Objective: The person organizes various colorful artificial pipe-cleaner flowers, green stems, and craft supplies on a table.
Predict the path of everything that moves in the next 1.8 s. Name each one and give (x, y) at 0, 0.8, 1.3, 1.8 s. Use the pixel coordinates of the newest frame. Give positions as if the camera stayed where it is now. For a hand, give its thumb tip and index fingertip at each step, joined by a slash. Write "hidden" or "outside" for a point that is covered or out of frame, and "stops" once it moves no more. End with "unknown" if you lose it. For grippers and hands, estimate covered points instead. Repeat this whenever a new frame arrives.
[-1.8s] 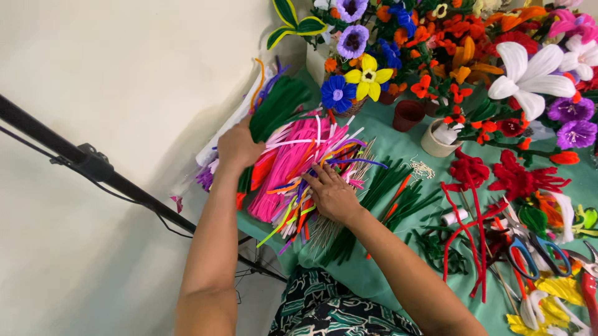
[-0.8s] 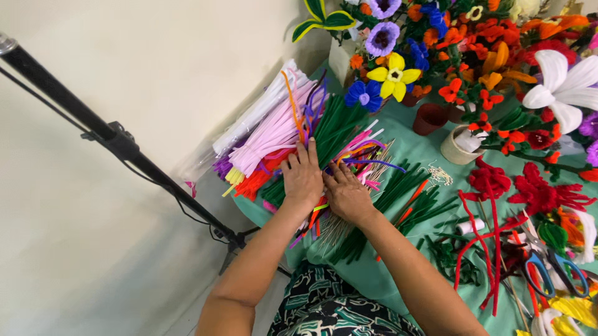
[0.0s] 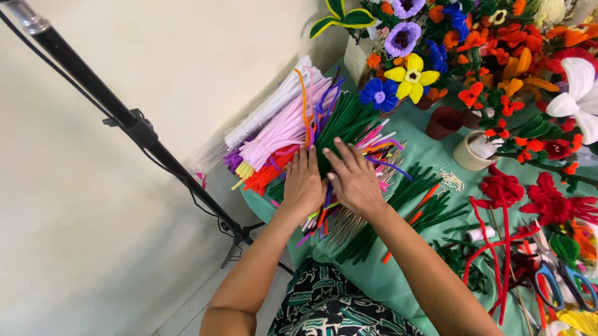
bundle of light pink pipe cleaners: (283, 126) (299, 124) (305, 130) (304, 136)
bent orange pipe cleaner: (305, 105) (318, 112) (371, 138) (356, 119)
left hand: (327, 181)/(311, 147) (294, 163)/(287, 139) (308, 168)/(302, 145) (274, 139)/(251, 114)
right hand: (330, 174)/(324, 150) (324, 181)/(321, 158) (318, 161)/(318, 142) (303, 167)/(298, 154)

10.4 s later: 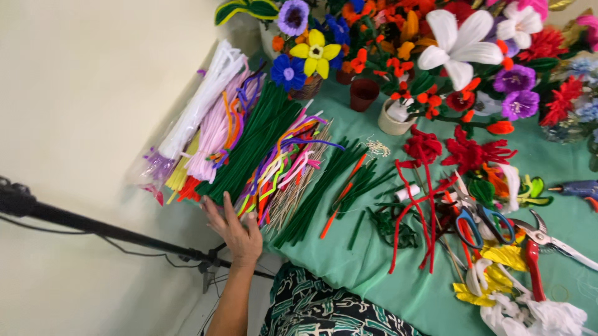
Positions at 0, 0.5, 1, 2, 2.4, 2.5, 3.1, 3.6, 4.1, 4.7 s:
bunch of red pipe cleaners: (421, 205) (421, 205) (421, 205) (421, 205) (421, 205) (421, 205) (421, 205) (418, 211) (426, 216) (471, 247)
left hand: (251, 211)/(227, 192) (241, 211)/(223, 193) (270, 244)/(255, 240) (275, 228)/(273, 238) (271, 229)/(268, 238) (280, 222)/(278, 228) (285, 214)/(277, 204) (285, 236)/(281, 222) (304, 242)/(303, 228) (316, 247)/(317, 232)

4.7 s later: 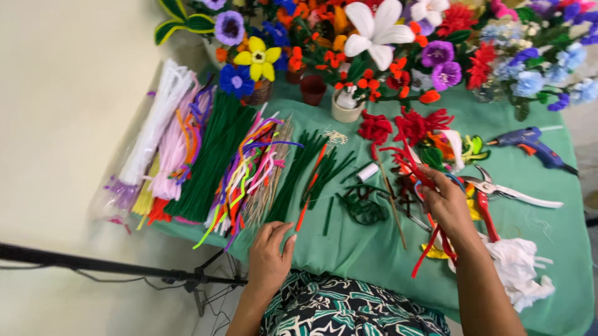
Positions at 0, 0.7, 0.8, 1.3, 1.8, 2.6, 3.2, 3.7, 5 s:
bunch of red pipe cleaners: (432, 205) (390, 224) (388, 225) (370, 238) (361, 242) (369, 231) stops
left hand: (294, 237)/(293, 223) (368, 209)/(378, 197) (367, 211)/(378, 207) (335, 212)/(349, 218) (335, 212)/(348, 217) (345, 214)/(350, 206) (346, 215)/(343, 205) (349, 218)/(353, 211) (357, 217)/(350, 209)
right hand: (426, 190)/(417, 170) (390, 229)/(377, 212) (387, 235)/(375, 213) (392, 257)/(383, 257) (385, 256)/(374, 264) (391, 251)/(385, 249) stops

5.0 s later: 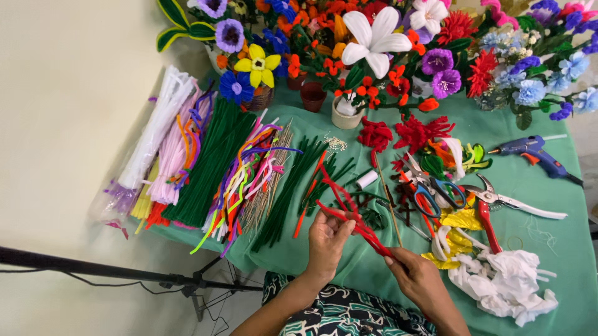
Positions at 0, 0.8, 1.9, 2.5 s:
bunch of red pipe cleaners: (368, 235) (382, 211) (364, 197) (405, 197)
left hand: (353, 223)/(346, 215) (337, 195)/(348, 186) (329, 184)/(339, 177) (353, 206)/(358, 193)
right hand: (386, 261)/(383, 257) (428, 234)/(421, 224) (404, 211)/(382, 199) (411, 203)/(407, 209)

